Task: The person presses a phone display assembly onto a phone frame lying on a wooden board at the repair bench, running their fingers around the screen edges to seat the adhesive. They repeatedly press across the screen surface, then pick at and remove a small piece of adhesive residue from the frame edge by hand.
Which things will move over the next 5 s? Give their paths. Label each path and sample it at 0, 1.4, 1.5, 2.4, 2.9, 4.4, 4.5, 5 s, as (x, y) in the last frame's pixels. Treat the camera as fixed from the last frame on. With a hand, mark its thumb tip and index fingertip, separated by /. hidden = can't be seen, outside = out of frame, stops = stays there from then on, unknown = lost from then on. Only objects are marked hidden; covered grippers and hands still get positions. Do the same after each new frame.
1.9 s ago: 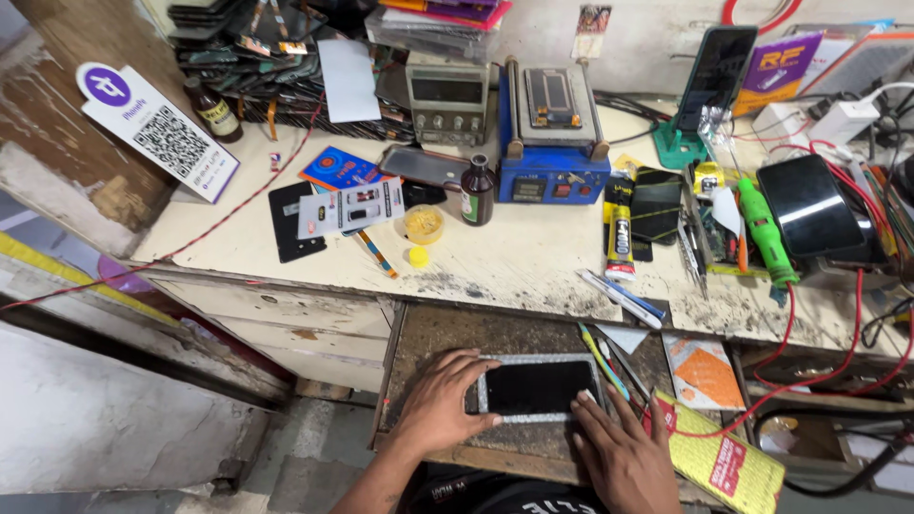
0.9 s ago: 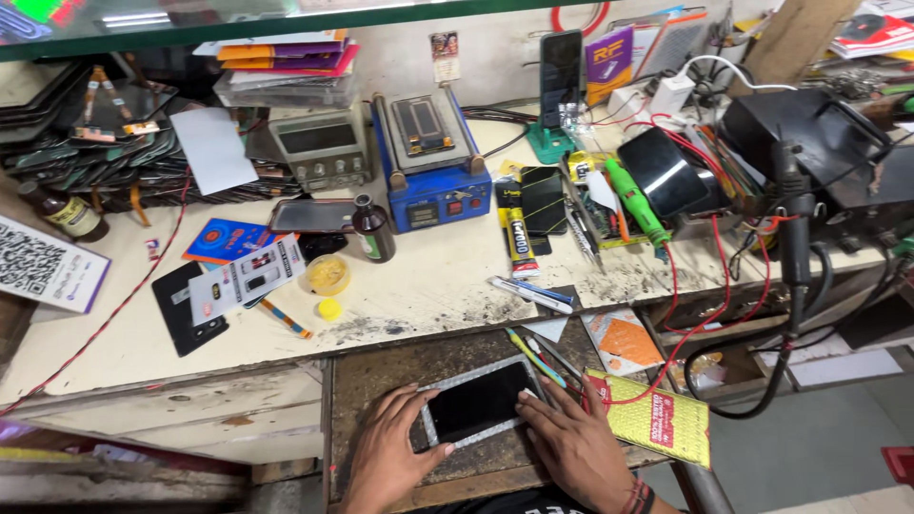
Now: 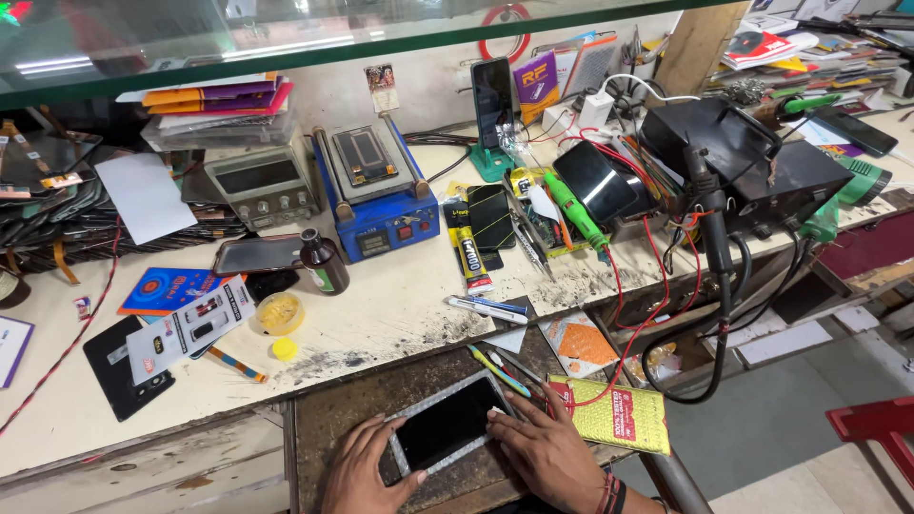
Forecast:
small white cleaning wipe: (494, 413) (494, 412) (489, 415) (476, 421) (459, 426) (464, 433) (446, 437) (445, 439)
right hand: (506, 450)/(493, 426) (510, 450)/(494, 431) (515, 457)/(491, 434) (493, 456)/(477, 437) (473, 463)/(456, 441) (478, 476)/(457, 454) (460, 481)/(440, 460) (461, 482)/(440, 466)

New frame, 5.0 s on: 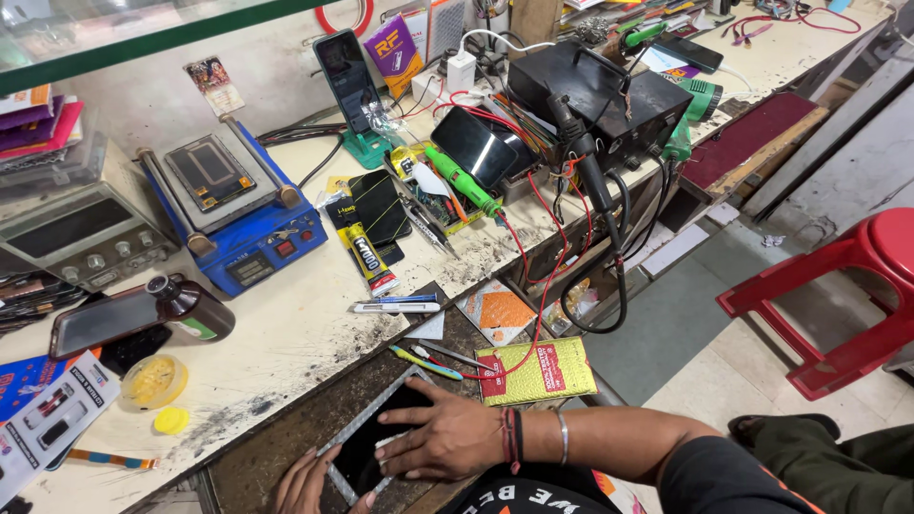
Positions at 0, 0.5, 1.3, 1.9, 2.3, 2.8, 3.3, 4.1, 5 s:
small white cleaning wipe: (387, 444) (384, 447) (387, 450) (383, 457) (369, 461) (384, 458) (383, 466) (369, 454) (381, 460)
left hand: (379, 482)/(341, 429) (378, 485)/(339, 432) (373, 489)/(340, 431) (371, 494)/(339, 438) (370, 494)/(335, 439) (374, 500)/(341, 445) (382, 505)/(337, 447) (390, 505)/(341, 441) (395, 508)/(345, 442)
right hand: (413, 480)/(388, 472) (410, 483)/(385, 477) (415, 483)/(388, 473) (413, 495)/(382, 482) (399, 501)/(369, 483) (411, 505)/(374, 479) outside/(373, 489) (396, 503)/(361, 476) (405, 500)/(375, 486)

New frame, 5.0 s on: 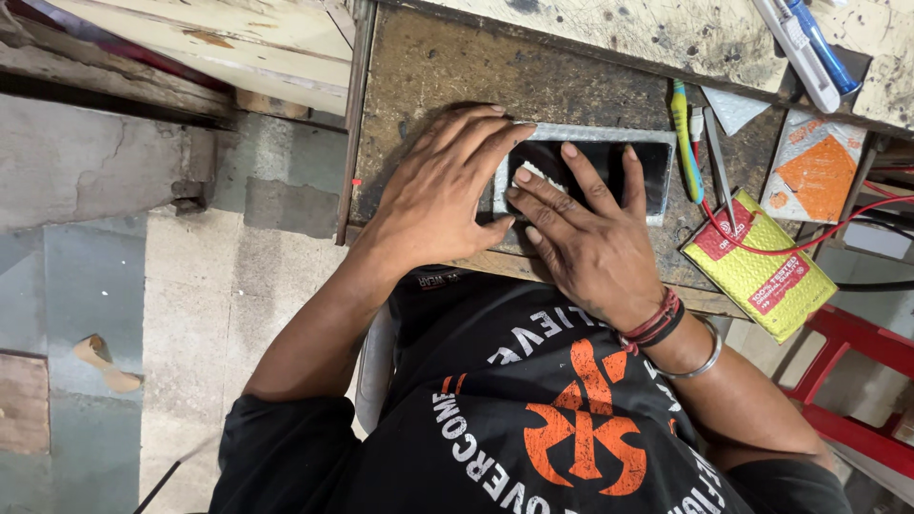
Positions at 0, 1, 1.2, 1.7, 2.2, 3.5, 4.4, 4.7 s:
small white cleaning wipe: (538, 176) (527, 170) (529, 147) (525, 120) (532, 115) (601, 134) (570, 155) (569, 127)
left hand: (506, 224)/(523, 121) (495, 200)/(517, 101) (494, 194)/(512, 93) (496, 181)/(510, 72) (498, 195)/(503, 90) (503, 193)/(515, 95) stops
right hand: (526, 232)/(512, 192) (516, 225)/(504, 187) (509, 210)/(505, 161) (507, 186)/(506, 133) (513, 184)/(508, 129) (565, 194)/(576, 136) (546, 218)/(545, 161) (535, 194)/(542, 135)

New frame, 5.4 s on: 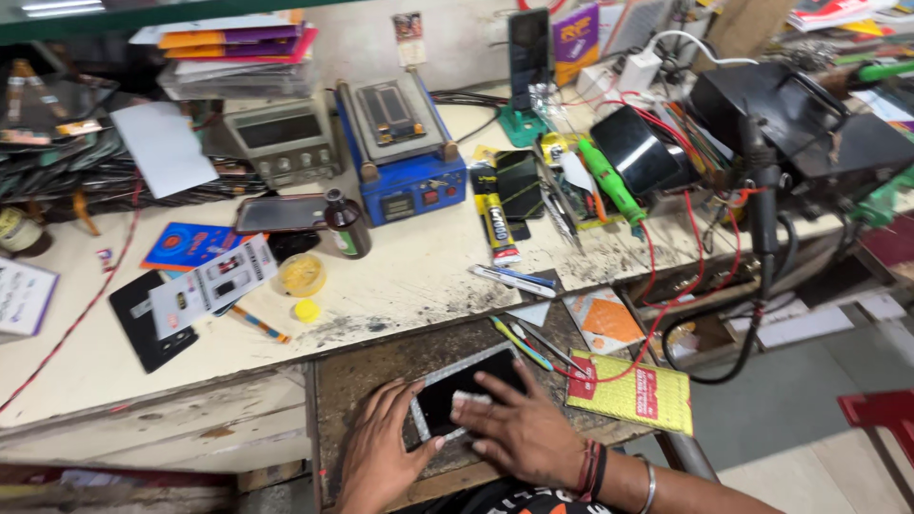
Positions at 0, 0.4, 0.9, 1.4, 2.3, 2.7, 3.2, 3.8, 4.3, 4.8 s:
small white cleaning wipe: (468, 400) (440, 406) (444, 398) (466, 391) (502, 394) (458, 399) (473, 376) (463, 377) (491, 358) (506, 351)
right hand: (478, 448)/(457, 412) (448, 465)/(427, 424) (448, 458)/(431, 414) (469, 453)/(456, 412) (503, 442)/(490, 403) (462, 458)/(445, 416) (471, 432)/(461, 389) (460, 434)/(450, 388) (488, 409)/(480, 365) (510, 400)/(499, 359)

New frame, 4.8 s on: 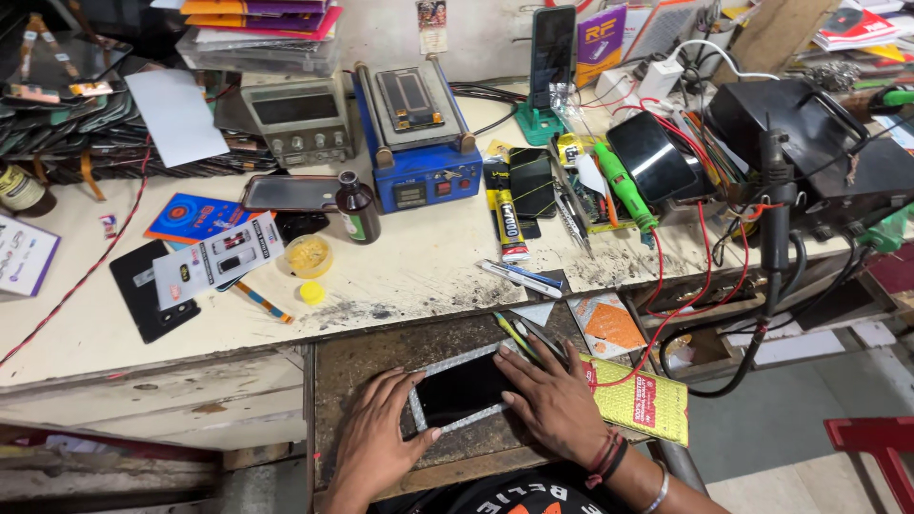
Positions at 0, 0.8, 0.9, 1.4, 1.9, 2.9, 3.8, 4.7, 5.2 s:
small white cleaning wipe: (507, 348) (512, 355) (503, 345) (504, 346) (506, 349) (453, 360) (434, 376) (487, 355) (467, 363)
right hand: (507, 397)/(499, 356) (509, 405)/(506, 360) (502, 393)/(499, 350) (502, 394)/(501, 352) (501, 398)/(500, 354) (454, 410)/(443, 367) (432, 446)/(428, 385) (481, 407)/(483, 353) (467, 422)/(463, 365)

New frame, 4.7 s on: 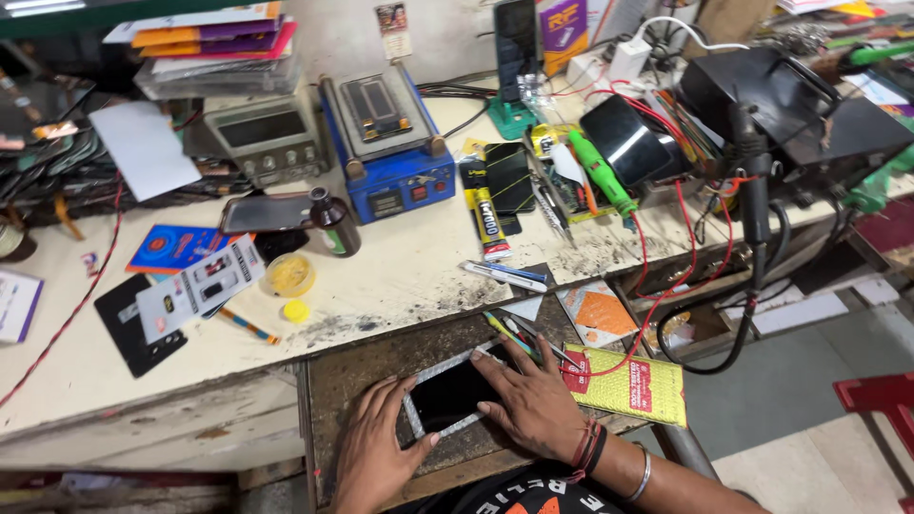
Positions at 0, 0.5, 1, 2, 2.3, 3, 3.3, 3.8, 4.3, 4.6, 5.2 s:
small white cleaning wipe: (481, 354) (462, 365) (432, 383) (429, 380) (463, 371) (432, 398) (451, 372) (440, 374) (438, 376) (449, 406) (444, 373)
right hand: (480, 407)/(477, 353) (467, 423)/(458, 367) (438, 442)/(429, 389) (433, 444)/(423, 386) (468, 427)/(458, 373) (443, 466)/(425, 406) (459, 430)/(447, 375) (448, 434)/(438, 377) (446, 438)/(433, 384) (462, 465)/(441, 412) (455, 433)/(441, 378)

